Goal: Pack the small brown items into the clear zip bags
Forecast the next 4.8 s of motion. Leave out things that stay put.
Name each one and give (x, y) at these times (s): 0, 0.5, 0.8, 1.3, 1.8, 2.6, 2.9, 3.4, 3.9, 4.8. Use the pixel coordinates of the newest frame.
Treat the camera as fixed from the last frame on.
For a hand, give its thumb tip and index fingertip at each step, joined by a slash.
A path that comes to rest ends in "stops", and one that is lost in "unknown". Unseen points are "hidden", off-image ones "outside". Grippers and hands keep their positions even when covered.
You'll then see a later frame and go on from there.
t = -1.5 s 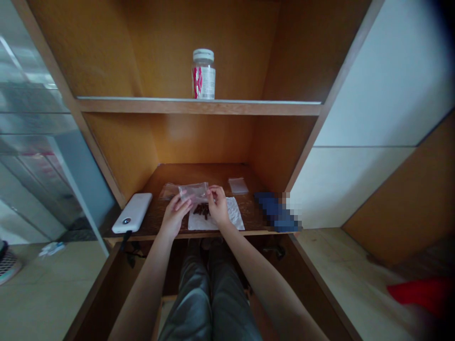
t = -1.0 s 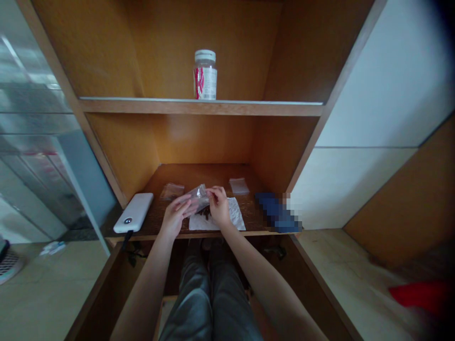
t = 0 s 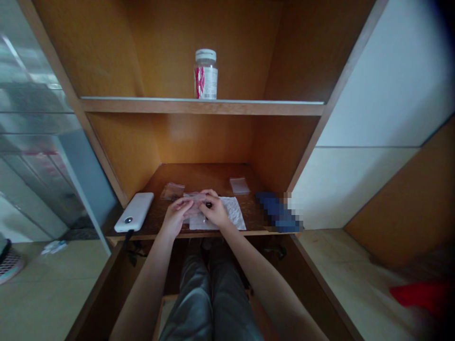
clear zip bag: (195, 206) (194, 207) (195, 208) (195, 210) (197, 217) (197, 217) (197, 217) (196, 211) (197, 209) (195, 205)
right hand: (200, 203)/(197, 204) (201, 202)/(199, 203) (202, 201)/(199, 202) (202, 200)/(199, 201) (199, 204)/(198, 205) (198, 203)/(196, 204) (199, 201)/(196, 203) (200, 200)/(196, 202) (203, 198)/(200, 199) (208, 196)/(203, 199)

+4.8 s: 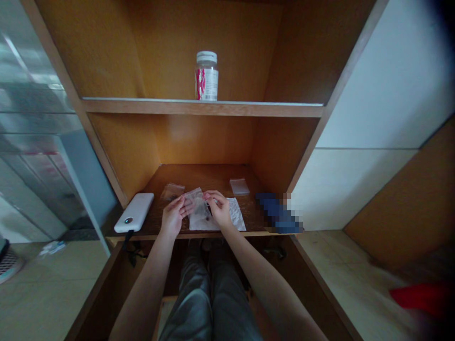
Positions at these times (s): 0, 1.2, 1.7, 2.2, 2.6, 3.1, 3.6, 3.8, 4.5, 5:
clear zip bag: (196, 206) hidden (235, 183) stops
clear zip bag: (173, 191) (173, 191) (173, 191) (173, 191) (178, 191) (176, 189) (179, 193) (181, 194) (185, 202) (184, 200)
left hand: (186, 199)/(187, 196) (187, 200)/(188, 198) (187, 201)/(188, 199) (182, 195)/(183, 194) (181, 197)/(180, 189) (183, 201)/(183, 198) unknown

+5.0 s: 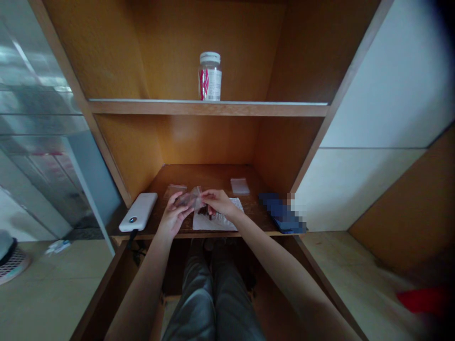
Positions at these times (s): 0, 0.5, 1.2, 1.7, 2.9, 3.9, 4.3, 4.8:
left hand: (188, 207)/(183, 196) (188, 205)/(189, 201) (187, 203)/(188, 203) (187, 204)/(188, 204) (187, 202)/(188, 202) (190, 208)/(191, 198) (192, 211)/(198, 200) (192, 211)/(195, 196)
right hand: (201, 199)/(198, 199) (196, 202)/(191, 201) (193, 203)/(191, 206) (194, 202)/(191, 206) (196, 199)/(197, 201) (193, 198)/(188, 196) (193, 200)/(187, 196) (193, 203)/(197, 209)

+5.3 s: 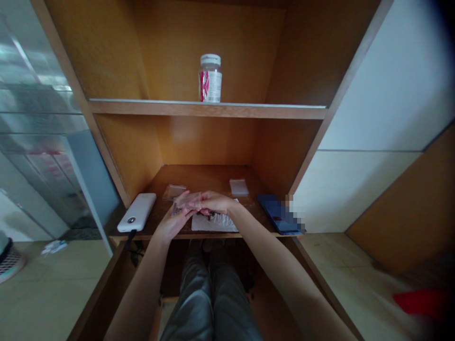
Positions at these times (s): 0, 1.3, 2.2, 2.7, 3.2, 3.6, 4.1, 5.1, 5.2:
clear zip bag: (187, 202) (195, 201) (202, 199) (200, 198) (201, 194) (201, 194) (203, 195) (199, 205) (199, 207)
left hand: (187, 210)/(189, 193) (195, 205)/(196, 194) (206, 204)/(205, 193) (203, 202)/(200, 191) (201, 202)/(196, 188) (194, 203)/(192, 194) (192, 203)/(192, 198) (198, 207)/(198, 205) (198, 208)/(199, 206)

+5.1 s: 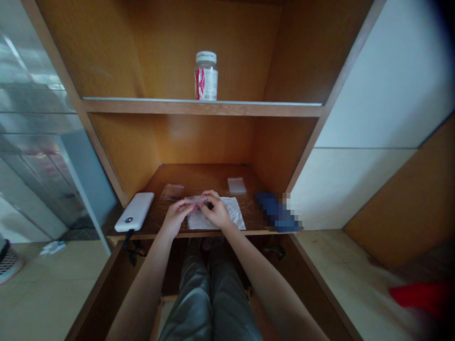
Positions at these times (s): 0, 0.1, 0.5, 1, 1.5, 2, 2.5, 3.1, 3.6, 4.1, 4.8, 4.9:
clear zip bag: (196, 204) (197, 206) (197, 212) (197, 215) (197, 218) (197, 217) (197, 215) (196, 213) (195, 206) (198, 197) (231, 184) (236, 182)
left hand: (195, 206)/(196, 204) (195, 207)/(196, 205) (194, 205)/(195, 203) (194, 205)/(194, 203) (197, 209)/(197, 207) (197, 208)/(197, 207) (194, 205)/(194, 202) (191, 202)/(191, 200) (186, 200)/(190, 197) (182, 197)/(187, 193) (185, 201)/(189, 199) (186, 201)/(189, 199)
right hand: (202, 205)/(200, 205) (203, 204)/(200, 204) (203, 204)/(201, 205) (204, 203)/(201, 205) (200, 207)/(198, 208) (200, 206)/(199, 208) (201, 203)/(199, 203) (204, 200)/(201, 201) (206, 198)/(204, 198) (210, 194)/(206, 193) unknown

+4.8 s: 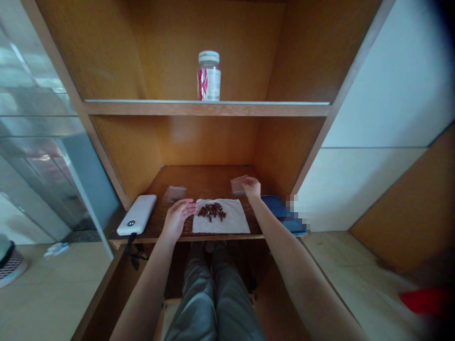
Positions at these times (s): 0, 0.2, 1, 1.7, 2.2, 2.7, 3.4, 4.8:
clear zip bag: (175, 193) (175, 193) (175, 193) (175, 193) (175, 193) (179, 194) (178, 184) (191, 198)
left hand: (188, 203)/(192, 202) (189, 204)/(192, 202) (190, 205)/(192, 202) (189, 205)/(192, 202) (190, 205)/(193, 203) (185, 202)/(184, 194) (179, 186)/(179, 186) (186, 203)/(183, 195)

